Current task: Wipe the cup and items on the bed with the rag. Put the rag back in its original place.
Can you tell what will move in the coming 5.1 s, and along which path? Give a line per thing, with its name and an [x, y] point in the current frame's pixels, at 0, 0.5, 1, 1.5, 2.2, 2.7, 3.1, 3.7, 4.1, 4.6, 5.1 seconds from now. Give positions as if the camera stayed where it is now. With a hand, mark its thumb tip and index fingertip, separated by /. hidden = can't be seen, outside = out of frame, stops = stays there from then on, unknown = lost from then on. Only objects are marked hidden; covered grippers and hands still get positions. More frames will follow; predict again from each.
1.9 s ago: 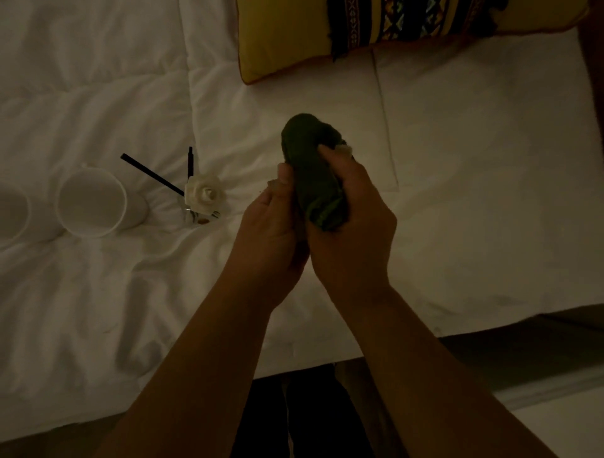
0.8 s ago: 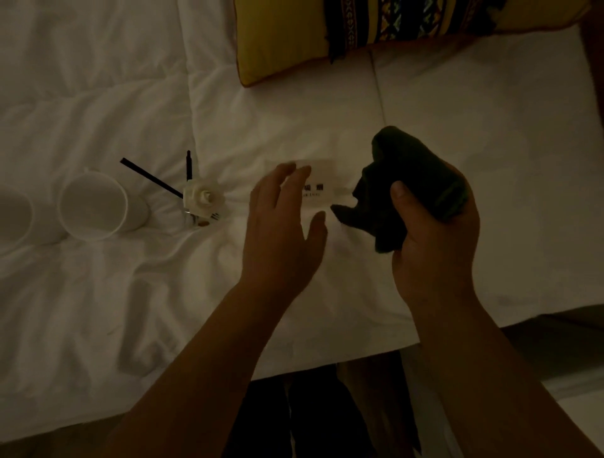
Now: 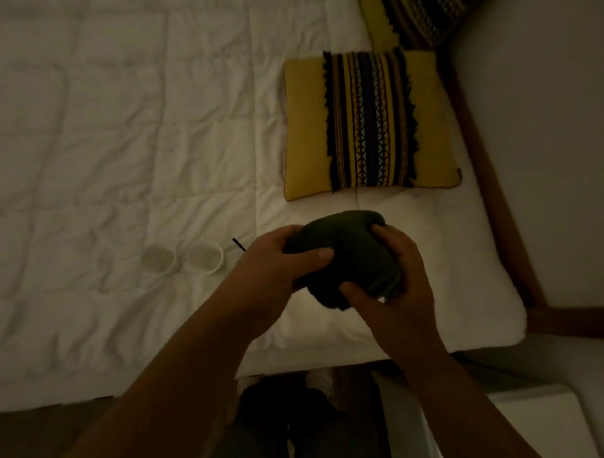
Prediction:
left hand: [329, 257]/[329, 240] outside unknown
right hand: [346, 281]/[379, 225] [35, 364]/[55, 277] unknown

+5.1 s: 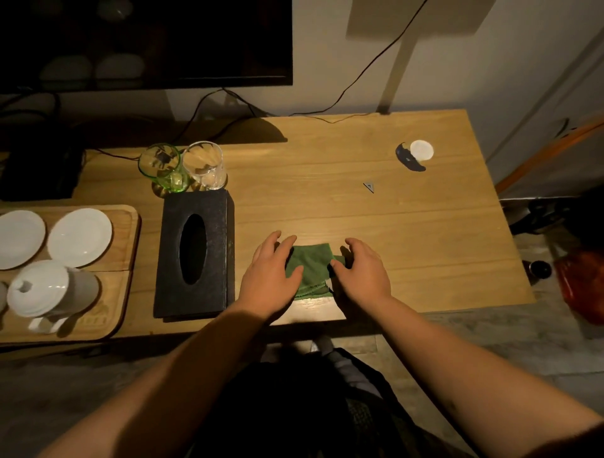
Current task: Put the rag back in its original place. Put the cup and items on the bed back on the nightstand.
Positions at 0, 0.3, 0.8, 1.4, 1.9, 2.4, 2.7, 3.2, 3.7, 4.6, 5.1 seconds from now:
green rag: [311, 269] [318, 287] [318, 287] hidden hidden hidden hidden hidden hidden hidden hidden
left hand: [300, 265]/[292, 235] [337, 244]/[331, 198] [445, 314]/[482, 252] unknown
right hand: [333, 259]/[347, 240] [356, 248]/[377, 219] [455, 321]/[516, 308] unknown

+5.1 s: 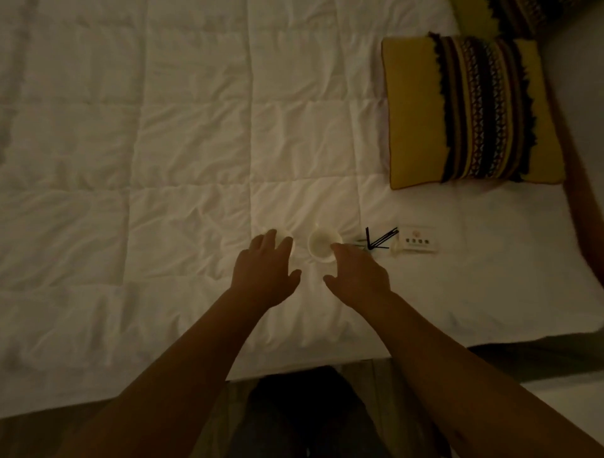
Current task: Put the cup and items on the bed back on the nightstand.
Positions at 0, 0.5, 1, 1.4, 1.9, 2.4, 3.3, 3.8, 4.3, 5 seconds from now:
white cup: [276, 246] [279, 242] [285, 250] [344, 272] [490, 362] outside outside outside outside outside
white cup: [324, 244] [320, 240] [330, 251] [378, 294] [525, 407] outside outside outside stops
left hand: [301, 270]/[288, 234] [296, 262]/[286, 224] [294, 267]/[294, 230] [345, 295]/[363, 256] [480, 384]/[515, 357] [601, 447]/outside outside outside outside [575, 325]/[556, 282]
right hand: [324, 274]/[334, 246] [319, 258]/[310, 225] [323, 271]/[322, 235] [363, 307]/[377, 273] [503, 406]/[540, 384] outside outside outside outside [570, 331]/[592, 307]

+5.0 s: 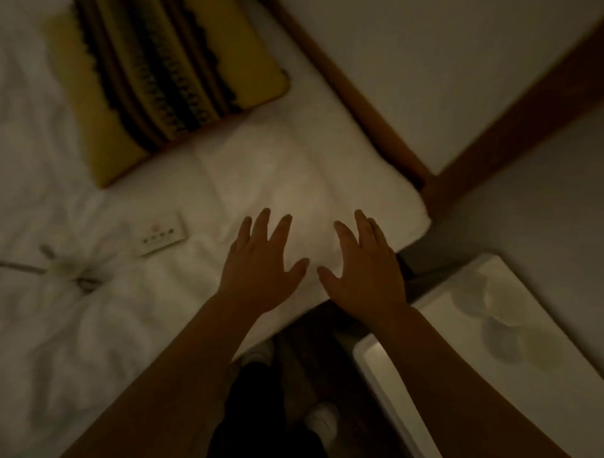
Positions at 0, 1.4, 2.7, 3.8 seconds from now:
reed diffuser with white flower: [75, 276] [83, 276] [317, 306] [583, 415]
small white sign card: [159, 233] [159, 233] [371, 341] outside
left hand: [308, 257]/[283, 211] [105, 277]/[99, 260] [324, 315]/[330, 300] [587, 425]/[591, 405]
right hand: [316, 265]/[339, 220] [147, 242]/[151, 219] [368, 346]/[370, 323] outside

